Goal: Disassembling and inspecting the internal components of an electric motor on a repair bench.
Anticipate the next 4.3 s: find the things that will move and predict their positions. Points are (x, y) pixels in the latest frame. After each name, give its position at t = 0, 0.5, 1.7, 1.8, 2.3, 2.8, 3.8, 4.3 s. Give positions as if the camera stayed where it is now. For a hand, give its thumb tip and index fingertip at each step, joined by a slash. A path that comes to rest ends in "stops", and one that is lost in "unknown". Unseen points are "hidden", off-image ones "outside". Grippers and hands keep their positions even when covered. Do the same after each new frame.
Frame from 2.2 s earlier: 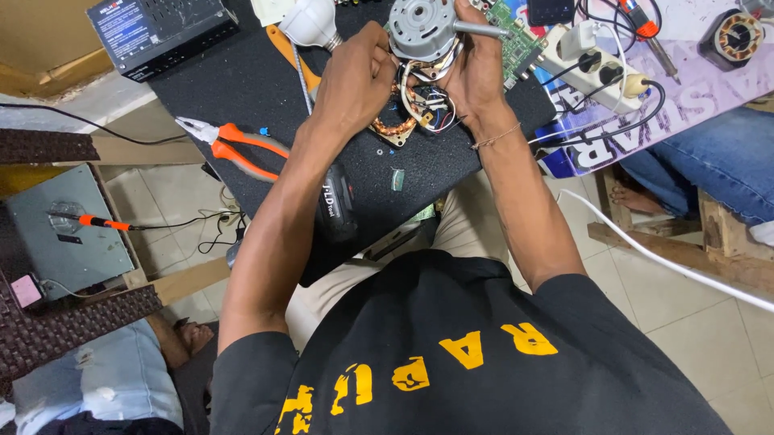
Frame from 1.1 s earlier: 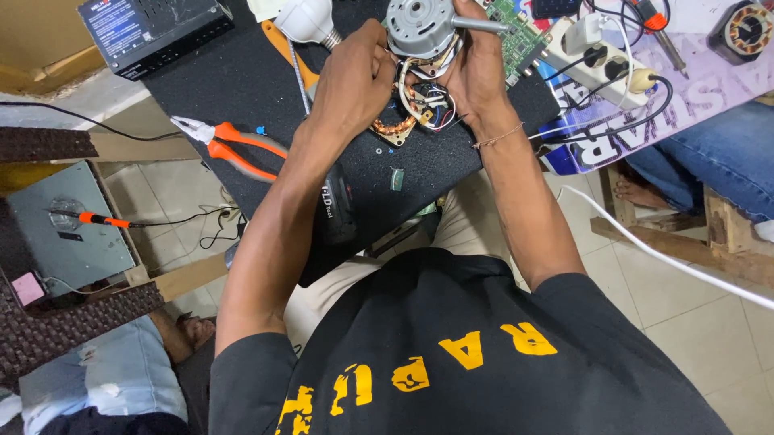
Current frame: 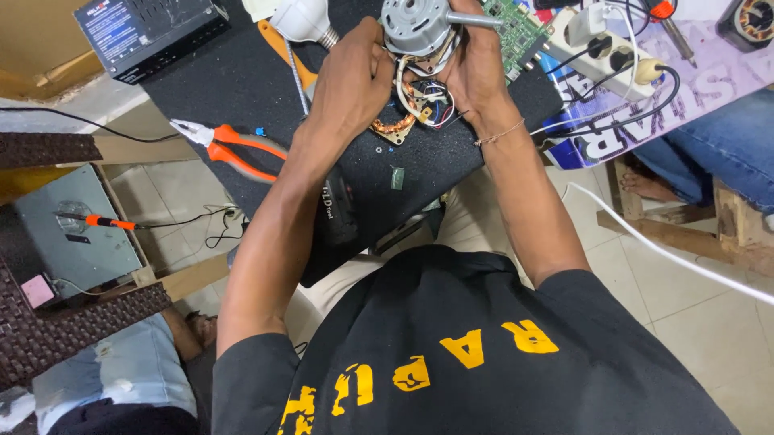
grey metal motor end cover: (416, 21) (415, 21) (419, 18) (420, 17) (423, 15) (439, 12) (472, 49) (480, 47)
motor body with copper windings and wires: (422, 57) (422, 59) (424, 57) (425, 57) (426, 56) (433, 48) (452, 79) (462, 77)
left hand: (380, 55)/(377, 60) (377, 57)/(375, 65) (381, 52)/(381, 59) (381, 51)/(383, 58) (386, 50)/(386, 53) (370, 25)/(378, 17) outside/(277, 47) (349, 19)/(359, 13)
right hand: (455, 0)/outside outside outside outside outside outside (510, 42)/(445, 23) (521, 44)/(453, 25)

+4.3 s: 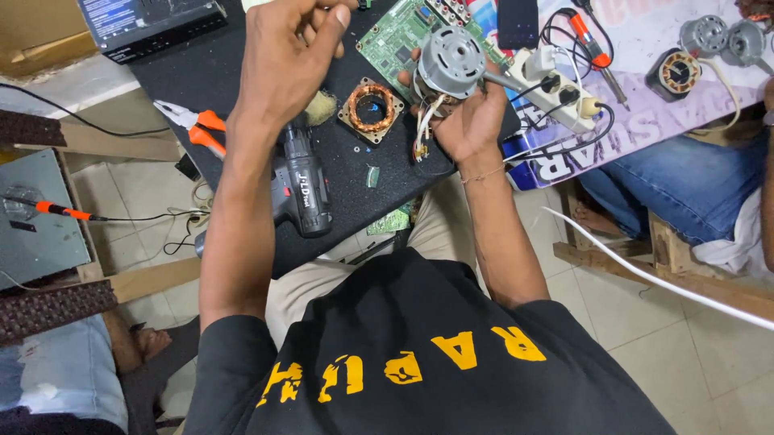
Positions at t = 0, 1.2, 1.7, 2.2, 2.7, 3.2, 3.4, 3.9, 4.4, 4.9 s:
grey metal motor end cover: (453, 60) (458, 62) (452, 60) (444, 59) (434, 49) (447, 62) (455, 69) (478, 67) stops
left hand: (344, 9)/(353, 7) (350, 144)/(348, 154) (386, 97)/(386, 87) (411, 63)/(409, 71) (397, 63)/(400, 69) (417, 82)/(409, 82) (431, 87)/(419, 83) (401, 121)/(412, 92) (435, 119)/(432, 111) (451, 119)/(453, 110)
right hand: (487, 60)/(431, 40) (485, 63)/(432, 45) (484, 59)/(430, 40) (475, 57)/(439, 43) (476, 84)/(451, 54) (437, 97)/(437, 47) (434, 98)/(430, 49) (461, 97)/(451, 44) (468, 98)/(439, 51) (476, 97)/(438, 54)

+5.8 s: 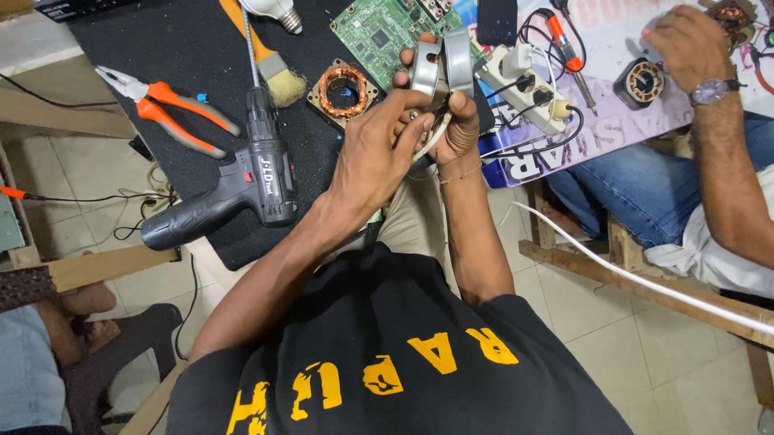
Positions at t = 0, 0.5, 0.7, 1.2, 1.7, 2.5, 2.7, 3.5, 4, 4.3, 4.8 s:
grey metal motor end cover: (457, 62) (445, 63) (432, 60) (411, 59) (409, 61) (400, 59) (400, 63) (413, 87) (419, 89) stops
motor body with copper windings and wires: (431, 71) (418, 72) (406, 76) (386, 76) (382, 76) hidden hidden (383, 89) (389, 90) stops
left hand: (428, 119)/(429, 103) (405, 102)/(408, 91) (385, 95)/(394, 88) (386, 101)/(364, 76) (380, 91)/(363, 74) (358, 82)/(353, 69) (361, 86)/(353, 74) (377, 96)/(368, 81) (388, 100)/(375, 80) (396, 114)/(381, 92) (394, 109)/(388, 73)
right hand: (451, 96)/(424, 40) (433, 97)/(413, 42) (420, 96)/(404, 56) (454, 70)/(400, 43) (436, 78)/(436, 14) (446, 86)/(428, 25) (452, 67)/(418, 30) (445, 81)/(406, 50) (438, 97)/(405, 52) (441, 102)/(405, 61) (448, 78)/(404, 58)

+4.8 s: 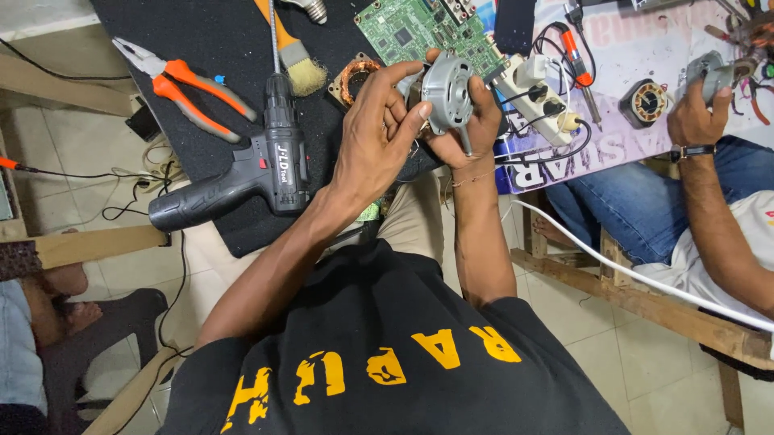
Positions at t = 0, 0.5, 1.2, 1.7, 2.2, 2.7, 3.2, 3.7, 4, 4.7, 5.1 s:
grey metal motor end cover: (449, 92) (444, 87) (444, 88) (445, 89) (438, 91) (438, 92) (439, 97) (440, 106) (446, 120) (406, 122) (376, 124)
left hand: (423, 104)/(420, 68) (416, 101)/(411, 64) (415, 99)/(416, 69) (419, 90)/(420, 76) (411, 78)/(415, 72) (418, 96)/(407, 95) (438, 114)/(406, 109) (439, 123)/(417, 117) (445, 135)/(421, 133) (403, 136)/(382, 136) (369, 134)/(349, 136)
right hand: (474, 79)/(430, 56) (472, 71)/(427, 50) (473, 72)/(429, 47) (474, 68)/(427, 53) (471, 71)/(420, 48) (459, 83)/(423, 46) (483, 64)/(422, 50) (470, 71)/(417, 49) stops

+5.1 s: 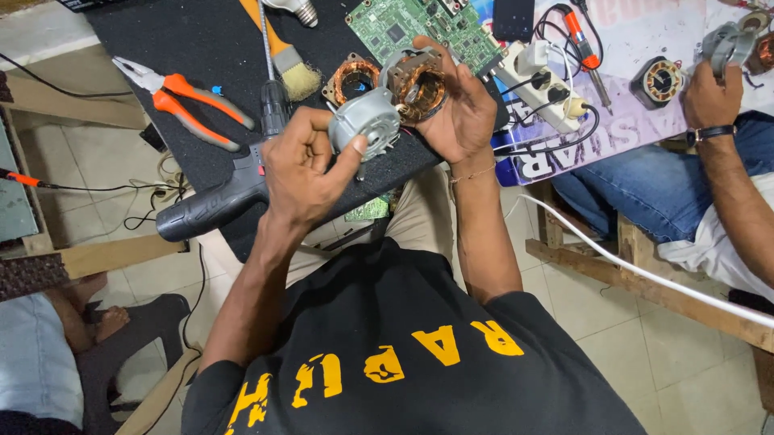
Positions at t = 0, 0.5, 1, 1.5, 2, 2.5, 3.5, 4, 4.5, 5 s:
grey metal motor end cover: (365, 126) (324, 78) (299, 47) (320, 38) stops
motor body with copper windings and wires: (415, 85) (417, 78) (420, 76) (417, 75) (422, 72) (424, 70) (425, 71) (427, 73) (427, 71) (422, 68)
left hand: (359, 137)/(338, 139) (331, 98)/(307, 108) (317, 58)/(293, 59) (320, 73)/(314, 79) (304, 79)/(326, 54) (295, 54)/(293, 36) (298, 84)/(321, 57) (323, 82)/(330, 66) (332, 77)/(336, 70) (349, 90)/(345, 65)
right hand: (459, 68)/(413, 42) (461, 65)/(420, 31) (462, 64)/(420, 30) (459, 65)/(418, 31) (465, 63)/(425, 28) (465, 62)/(426, 27) (463, 64)/(429, 30) (468, 65)/(435, 28) (464, 63)/(435, 29) (443, 61)/(428, 29)

